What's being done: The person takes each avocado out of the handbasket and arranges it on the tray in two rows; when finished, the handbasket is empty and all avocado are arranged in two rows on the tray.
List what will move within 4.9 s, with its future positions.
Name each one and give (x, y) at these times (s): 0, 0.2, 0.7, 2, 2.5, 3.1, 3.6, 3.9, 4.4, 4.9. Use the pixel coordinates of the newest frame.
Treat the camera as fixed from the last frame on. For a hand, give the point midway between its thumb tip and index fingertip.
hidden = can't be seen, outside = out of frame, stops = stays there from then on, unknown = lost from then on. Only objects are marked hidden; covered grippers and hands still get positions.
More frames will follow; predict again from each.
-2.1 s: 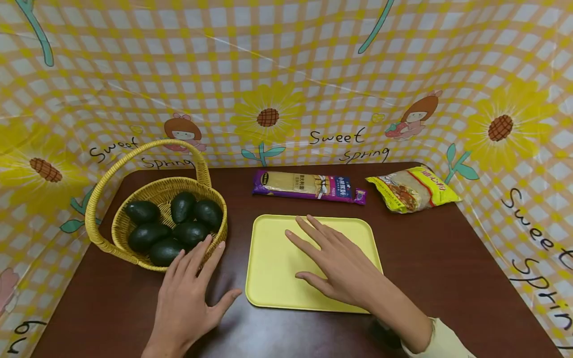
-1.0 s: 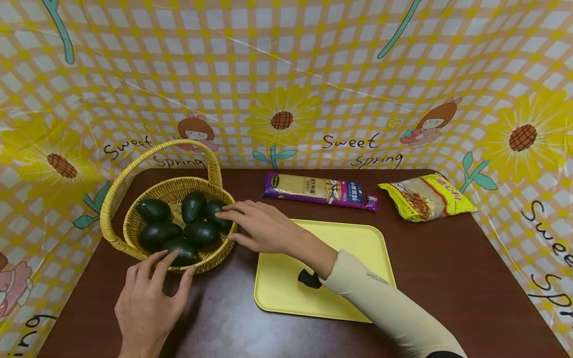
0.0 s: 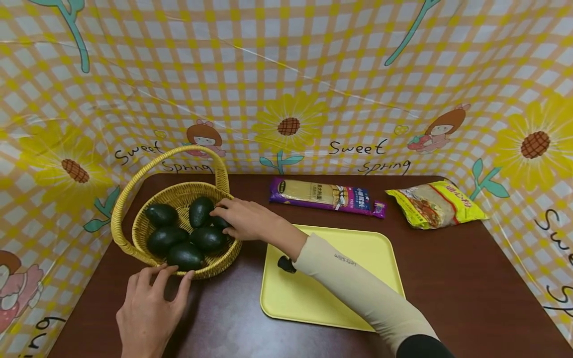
dark green avocado: (221, 221) (220, 221) (220, 221) (217, 223) (219, 220) (222, 215) (229, 216) (237, 218) (250, 223) (261, 227)
right hand: (234, 224) (235, 224) (235, 224) (234, 224) (233, 220) (235, 217) (242, 217) (247, 219) (260, 224) (271, 229)

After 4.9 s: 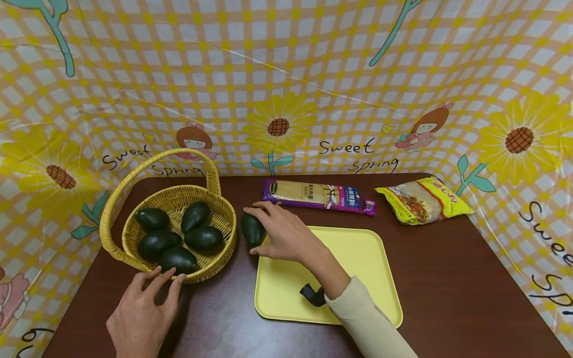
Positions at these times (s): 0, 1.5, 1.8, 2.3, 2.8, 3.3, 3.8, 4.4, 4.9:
dark green avocado: (252, 228) (272, 238) (270, 240) (271, 240) (270, 241) (270, 240) (269, 233) stops
right hand: (263, 229) (282, 237) (281, 239) (281, 239) (282, 239) (278, 235) (261, 232) (237, 233) (225, 237)

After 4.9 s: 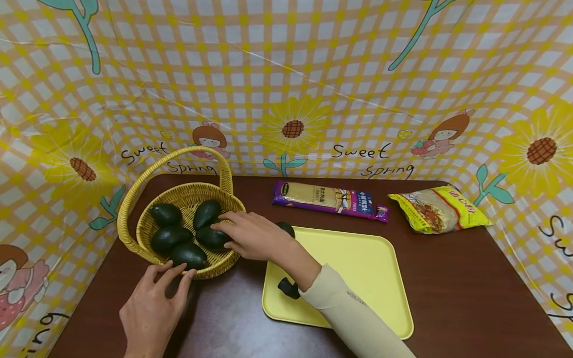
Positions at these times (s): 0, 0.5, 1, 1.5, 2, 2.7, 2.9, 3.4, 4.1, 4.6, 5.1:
dark green avocado: (212, 237) (212, 237) (211, 237) (211, 239) (213, 240) (213, 239) (213, 238) (213, 238) (215, 232) (220, 229) (224, 230)
right hand: (236, 236) (230, 235) (230, 235) (228, 240) (224, 242) (226, 241) (225, 240) (223, 239) (223, 235) (228, 229) (231, 231)

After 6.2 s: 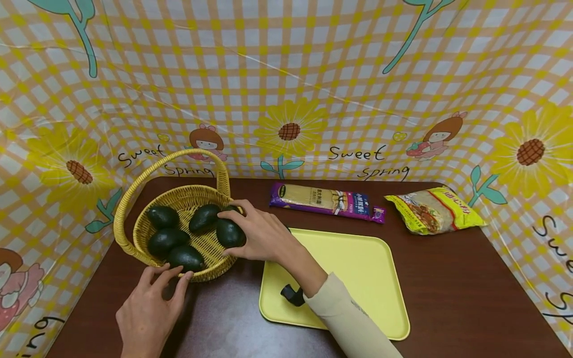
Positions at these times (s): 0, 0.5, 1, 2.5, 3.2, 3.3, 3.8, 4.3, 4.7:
dark green avocado: (230, 233) (236, 235) (240, 236) (268, 236) (281, 236) (283, 237) (293, 238) (299, 239) (303, 240)
right hand: (237, 233) (242, 235) (246, 237) (275, 236) (288, 238) (289, 237) (300, 239) (307, 240) (310, 241)

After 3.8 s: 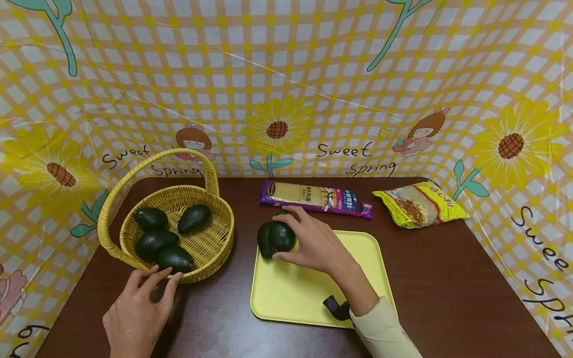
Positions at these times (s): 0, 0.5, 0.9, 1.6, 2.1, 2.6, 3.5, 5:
dark green avocado: (282, 236) (288, 236) (292, 237) (294, 241) (294, 244) (295, 245) (303, 237) (303, 237)
right hand: (290, 236) (296, 236) (300, 238) (302, 243) (301, 247) (301, 247) (298, 240) (230, 243)

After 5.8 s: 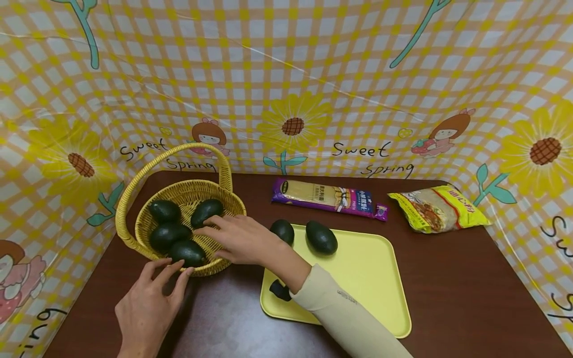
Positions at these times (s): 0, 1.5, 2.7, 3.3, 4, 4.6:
dark green avocado: (187, 253) (187, 255) (186, 256) (189, 254) (196, 241) (205, 235)
right hand: (220, 244) (204, 253) (199, 256) (203, 254) (212, 242) (218, 235)

